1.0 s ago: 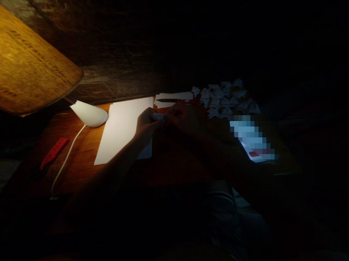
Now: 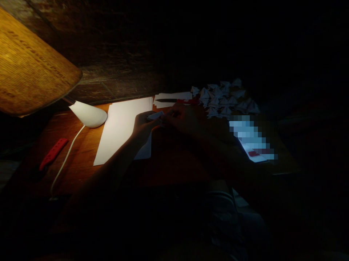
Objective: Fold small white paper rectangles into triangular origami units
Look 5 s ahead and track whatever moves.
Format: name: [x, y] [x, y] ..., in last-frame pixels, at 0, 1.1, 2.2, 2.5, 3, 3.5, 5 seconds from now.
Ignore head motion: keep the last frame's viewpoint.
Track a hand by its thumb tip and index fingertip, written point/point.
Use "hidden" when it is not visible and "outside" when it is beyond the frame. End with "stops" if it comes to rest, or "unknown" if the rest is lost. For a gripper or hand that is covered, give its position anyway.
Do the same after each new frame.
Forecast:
small folded white paper: [156, 116] [154, 115] [156, 116] [156, 115] [156, 115] [156, 119] [165, 116]
left hand: [164, 120]/[160, 119] [160, 116]/[157, 117] [163, 116]/[161, 117] [164, 116]/[162, 117] [163, 116]/[159, 118] [164, 122]/[159, 123] [160, 117]/[157, 112]
right hand: [160, 116]/[165, 119] [161, 114]/[164, 113] [161, 116]/[165, 117] [162, 117]/[166, 117] [163, 117]/[164, 118] [162, 116]/[166, 118] [164, 107]/[172, 116]

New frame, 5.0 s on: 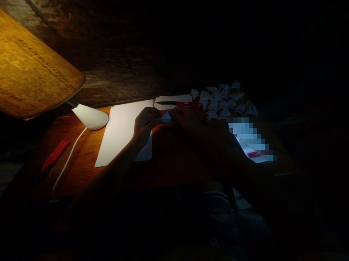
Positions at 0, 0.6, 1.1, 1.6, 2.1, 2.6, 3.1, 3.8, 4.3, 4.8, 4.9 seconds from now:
small folded white paper: [166, 117] [167, 121] [165, 123] [164, 117] [163, 117] [165, 121] [161, 125] [160, 127] [162, 126] [164, 126] [164, 128]
left hand: [160, 118]/[158, 114] [163, 120]/[163, 117] [163, 117]/[161, 122] [166, 122]/[159, 112] [168, 125]/[160, 116] [165, 120]/[163, 120] [162, 117]/[157, 123] [163, 116]/[154, 120] [161, 117]/[156, 122] [163, 121]/[159, 127] [164, 121]/[159, 128]
right hand: [164, 108]/[172, 117] [165, 112]/[169, 119] [160, 114]/[167, 123] [163, 108]/[168, 116] [163, 108]/[167, 118] [164, 111]/[167, 120] [158, 116]/[163, 124] [156, 124]/[163, 126] [156, 124]/[163, 125] [161, 121]/[167, 123] [162, 119]/[168, 124]

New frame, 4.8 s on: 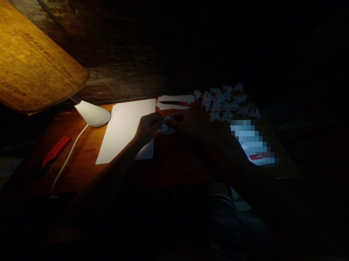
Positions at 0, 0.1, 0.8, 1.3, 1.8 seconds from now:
left hand: [166, 121]/[162, 127] [167, 121]/[161, 128] [169, 125]/[164, 129] [169, 130]/[165, 131] [168, 123]/[163, 129]

